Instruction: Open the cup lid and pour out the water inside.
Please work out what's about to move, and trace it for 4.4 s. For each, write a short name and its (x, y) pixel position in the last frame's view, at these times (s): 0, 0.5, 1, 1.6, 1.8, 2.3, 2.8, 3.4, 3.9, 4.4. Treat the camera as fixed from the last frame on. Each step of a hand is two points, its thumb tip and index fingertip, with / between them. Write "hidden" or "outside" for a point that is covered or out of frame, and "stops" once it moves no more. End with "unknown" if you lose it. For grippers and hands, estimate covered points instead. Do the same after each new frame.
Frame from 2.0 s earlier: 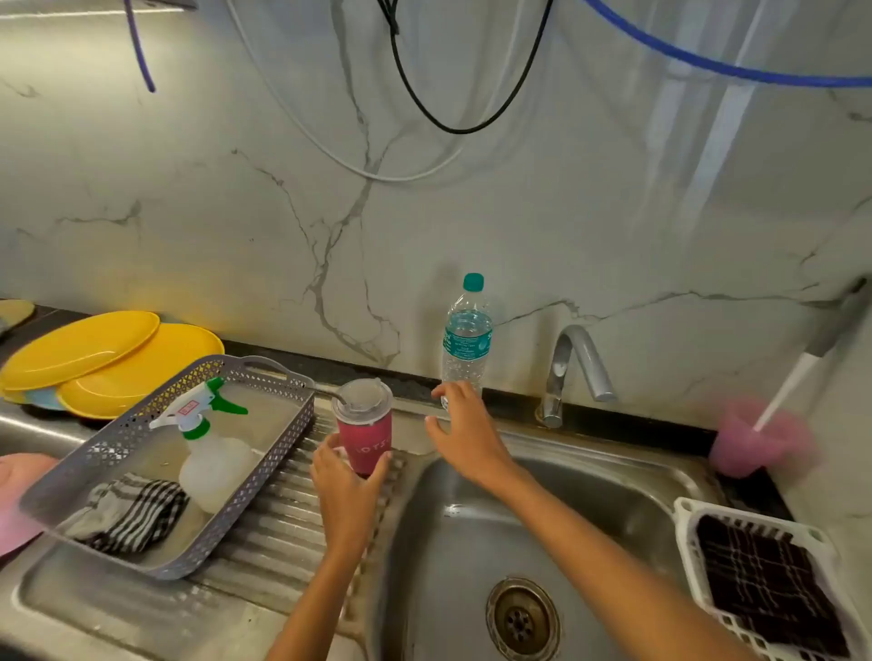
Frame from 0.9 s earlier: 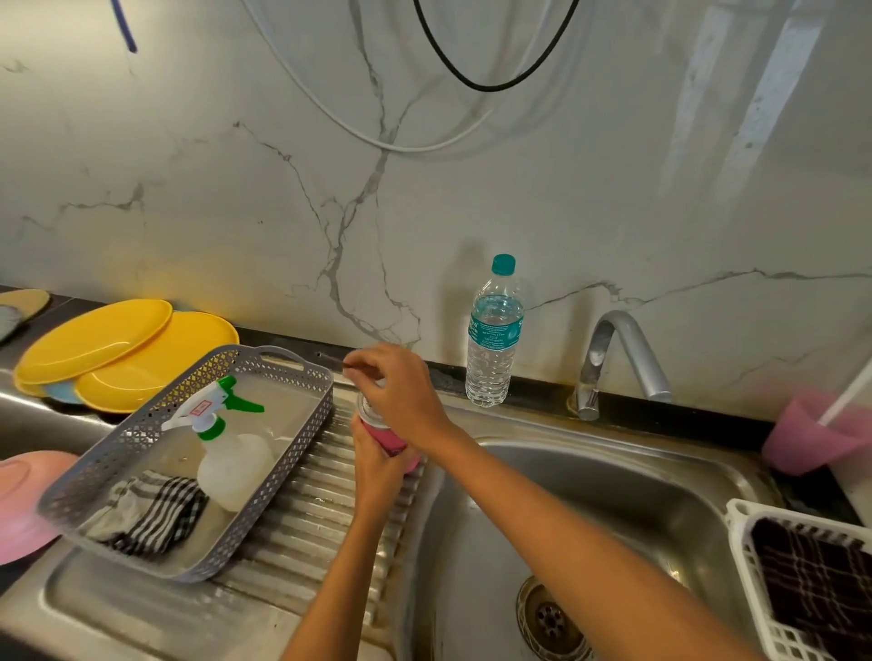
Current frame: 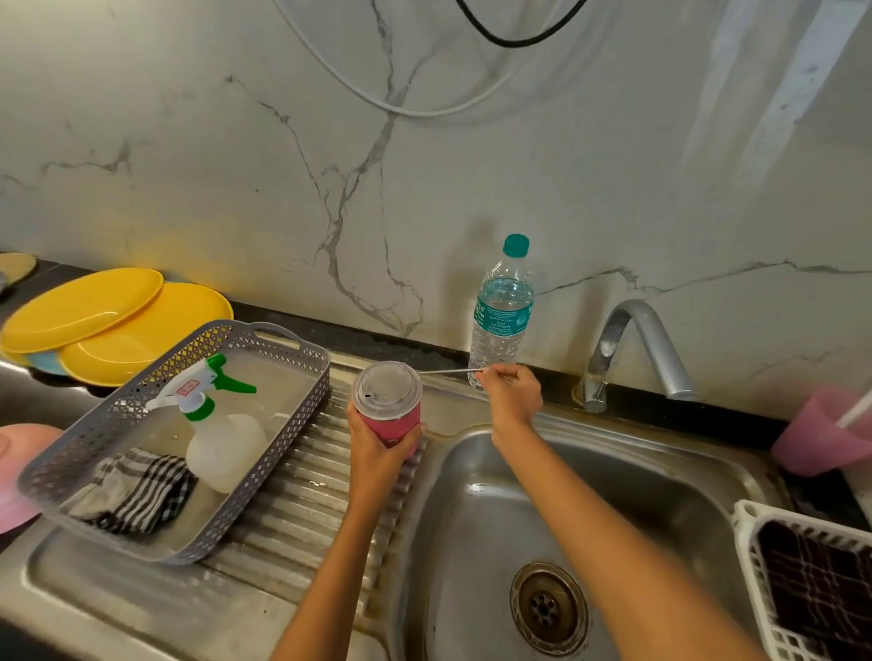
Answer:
pink steel tumbler: (392, 425) (393, 426) (393, 425) (388, 432) (390, 432) (417, 433) (408, 443) (356, 468) (358, 467) (530, 516)
clear plastic lid: (387, 388) (387, 391) (387, 390) (382, 385) (383, 385) (414, 382) (413, 359) (401, 434) (402, 461) (400, 448)
bent metal straw: (447, 371) (438, 404) (407, 392) stops
left hand: (422, 432)/(368, 391) (424, 431)/(364, 391) (425, 430)/(366, 391) (419, 438)/(378, 394) (424, 439)/(386, 396) (445, 442)/(413, 387) (438, 466)/(400, 396) (395, 489)/(349, 426) (396, 493)/(349, 426) (564, 549)/(521, 462)
right hand: (481, 372)/(490, 368) (458, 404)/(456, 404) (436, 368)/(438, 372) (353, 417)/(386, 347) (358, 403)/(389, 355) (386, 407)/(398, 353) (389, 367)/(391, 333) (370, 467)/(392, 419) (387, 450)/(397, 402) (512, 565)/(535, 474)

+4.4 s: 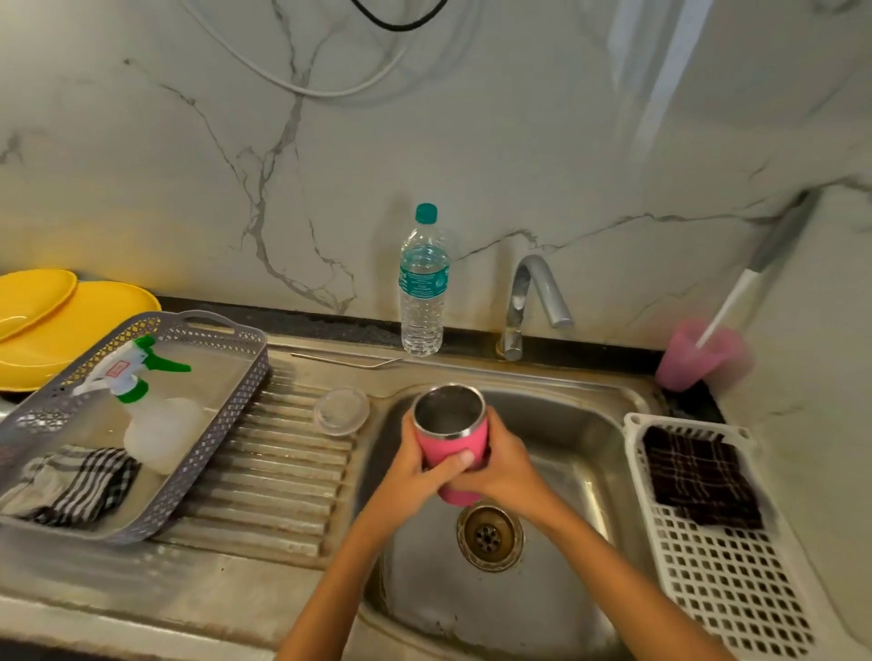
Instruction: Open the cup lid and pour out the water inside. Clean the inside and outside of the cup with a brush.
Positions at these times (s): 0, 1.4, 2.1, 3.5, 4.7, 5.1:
pink steel tumbler: (452, 442) (549, 434) (529, 450) (568, 389) (491, 398) (494, 406)
grey and white bottle brush: (747, 278) (747, 278) (747, 278) (760, 269) (665, 428) (652, 419)
left hand: (479, 460)/(444, 400) (466, 457)/(445, 434) (552, 479)/(524, 415) (593, 421)/(576, 353) (502, 442)/(497, 364) (499, 446)/(506, 368)
right hand: (439, 483)/(455, 407) (547, 455)/(543, 393) (512, 481)/(535, 420) (757, 294)/(753, 289) (608, 413)/(621, 425) (596, 405)/(606, 409)

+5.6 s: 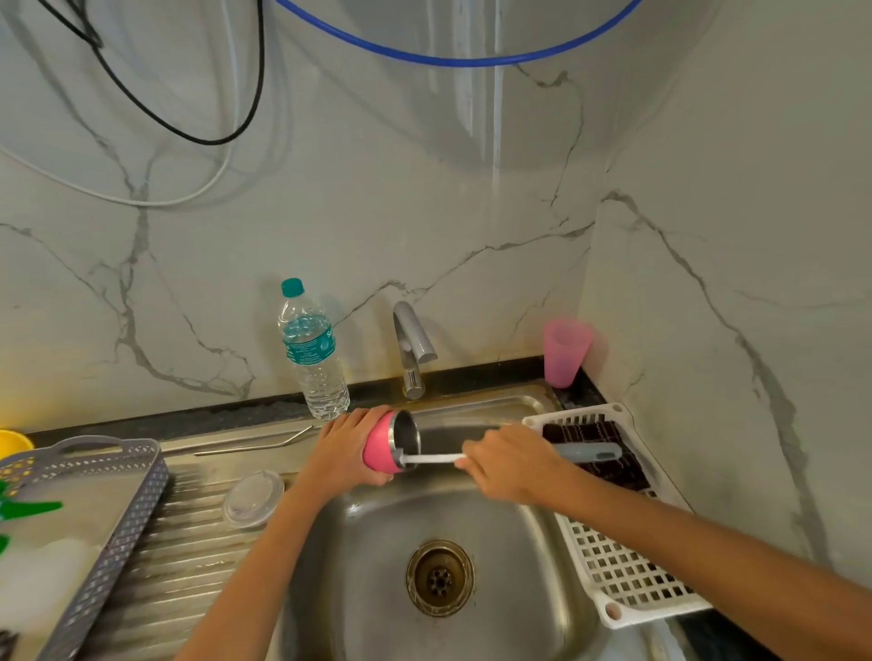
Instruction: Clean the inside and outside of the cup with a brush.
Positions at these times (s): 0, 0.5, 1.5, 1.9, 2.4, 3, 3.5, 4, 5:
pink steel tumbler: (386, 443) (387, 454) (384, 442) (379, 455) (387, 451) (380, 448) (389, 442) (385, 453) (406, 457)
grey and white bottle brush: (501, 455) (492, 440) (499, 456) (505, 462) (516, 450) (515, 465) (518, 447) (488, 475) (502, 455)
left hand: (396, 479)/(389, 407) (393, 489)/(391, 415) (390, 479)/(388, 405) (387, 494)/(386, 417) (391, 487)/(390, 412) (387, 486)/(384, 411) (397, 481)/(388, 404) (394, 492)/(387, 414) (410, 495)/(413, 418)
right hand: (459, 454)/(478, 463) (452, 436)/(471, 447) (447, 445)/(468, 459) (461, 450)/(482, 466) (472, 436)/(489, 448) (470, 447)/(496, 467) (471, 430)/(494, 446) (440, 464)/(461, 467) (454, 439)/(480, 455)

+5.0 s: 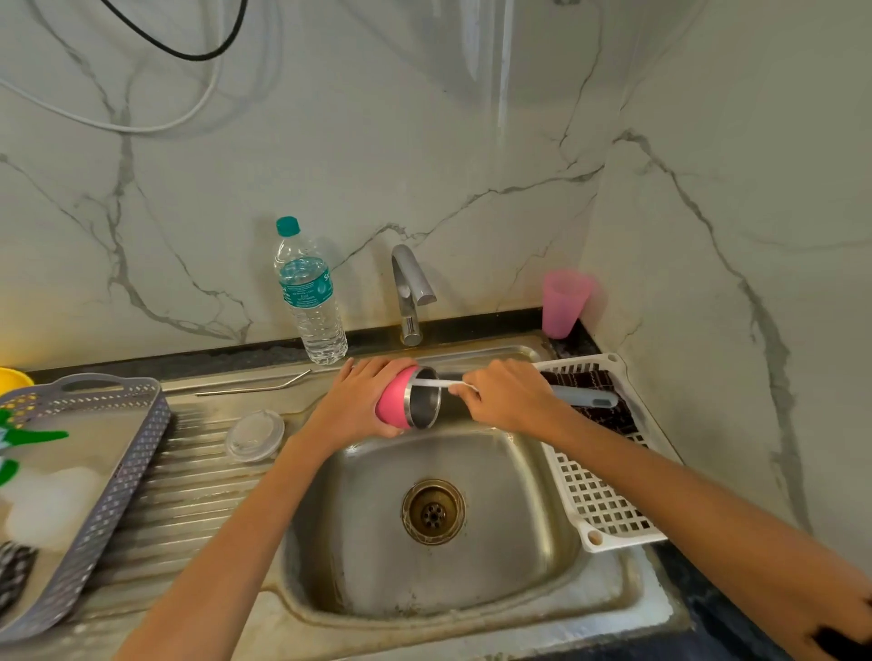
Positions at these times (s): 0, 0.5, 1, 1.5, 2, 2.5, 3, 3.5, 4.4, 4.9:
pink steel tumbler: (403, 398) (396, 408) (396, 400) (372, 413) (379, 413) (361, 413) (384, 412) (389, 417) (387, 421) (378, 411)
grey and white bottle brush: (499, 390) (488, 432) (506, 409) (502, 422) (482, 431) (508, 428) (507, 406) (497, 394) (506, 404) (493, 408)
left hand: (407, 433)/(410, 361) (398, 442)/(401, 373) (401, 434)/(401, 365) (376, 447)/(381, 376) (382, 446)/(386, 378) (367, 446)/(371, 377) (387, 448)/(393, 374) (391, 457)/(397, 380) (394, 458)/(393, 384) (386, 449)/(382, 374)
right hand: (451, 381)/(476, 397) (431, 418)/(456, 443) (448, 404)/(479, 424) (445, 418)/(473, 435) (430, 424)/(456, 442) (463, 416)/(491, 436) (452, 397)/(475, 409) (441, 389)/(472, 402) (449, 402)/(488, 420) (435, 405)/(469, 425)

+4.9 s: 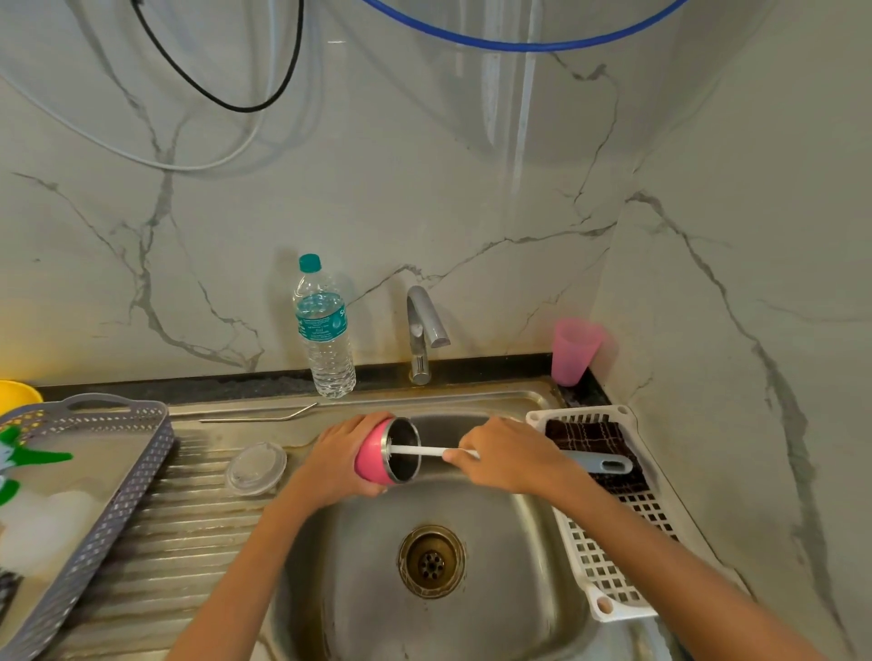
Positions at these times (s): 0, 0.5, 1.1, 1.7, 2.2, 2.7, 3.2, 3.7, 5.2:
pink steel tumbler: (384, 451) (374, 441) (372, 459) (411, 450) (401, 442) (388, 454) (386, 455) (402, 453) (394, 457)
grey and white bottle brush: (503, 457) (507, 454) (510, 471) (508, 463) (521, 460) (527, 452) (523, 439) (511, 446) (526, 469)
left hand: (389, 492)/(390, 413) (380, 480)/(382, 405) (375, 496)/(381, 420) (415, 485)/(417, 409) (406, 479)/(408, 403) (391, 490)/(396, 413) (389, 490)/(397, 414) (403, 491)/(407, 414) (393, 491)/(402, 417)
right hand: (444, 450)/(477, 473) (449, 451)/(489, 470) (452, 465)/(492, 486) (449, 457)/(480, 475) (459, 452)/(491, 473) (471, 440)/(501, 462) (468, 430)/(499, 451) (447, 435)/(479, 457) (472, 451)/(499, 476)

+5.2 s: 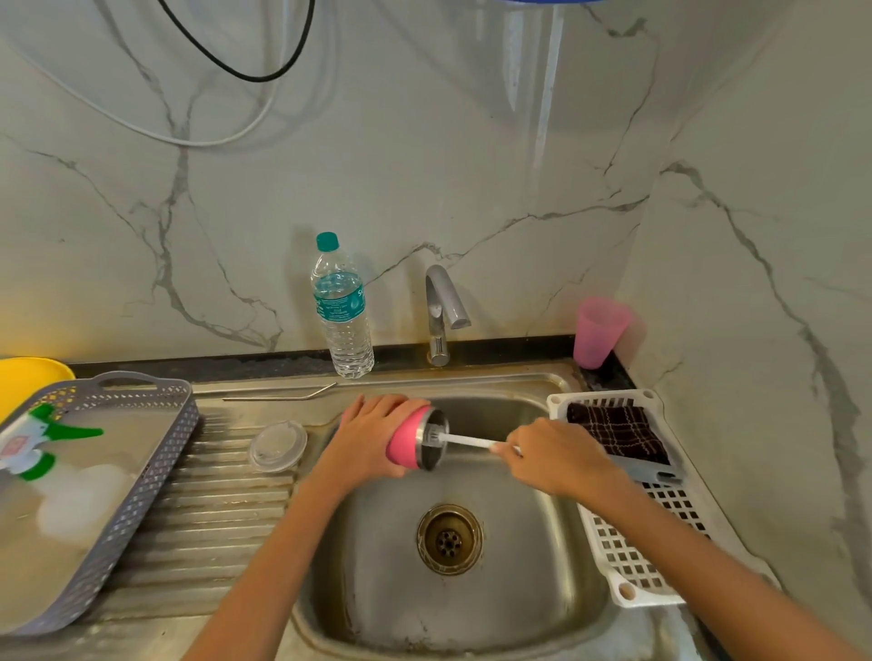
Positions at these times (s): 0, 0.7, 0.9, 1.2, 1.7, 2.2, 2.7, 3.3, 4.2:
pink steel tumbler: (413, 439) (413, 434) (416, 423) (421, 435) (403, 423) (414, 425) stops
grey and white bottle brush: (548, 454) (558, 434) (531, 463) (530, 442) (547, 463) (552, 447) (548, 436) (550, 447) (544, 454)
left hand: (411, 472)/(421, 399) (418, 470)/(422, 394) (421, 461)/(424, 387) (419, 471)/(428, 397) (406, 460)/(407, 386) (413, 460)/(416, 386) (412, 465)/(411, 390) (413, 466)/(411, 391) (417, 463)/(422, 389)
right hand: (492, 435)/(519, 460) (497, 415)/(528, 443) (468, 442)/(489, 472) (470, 422)/(492, 440) (491, 444)/(512, 458) (501, 434)/(518, 441) (494, 418)/(513, 429) (496, 426)/(516, 435) (484, 439)/(505, 449)

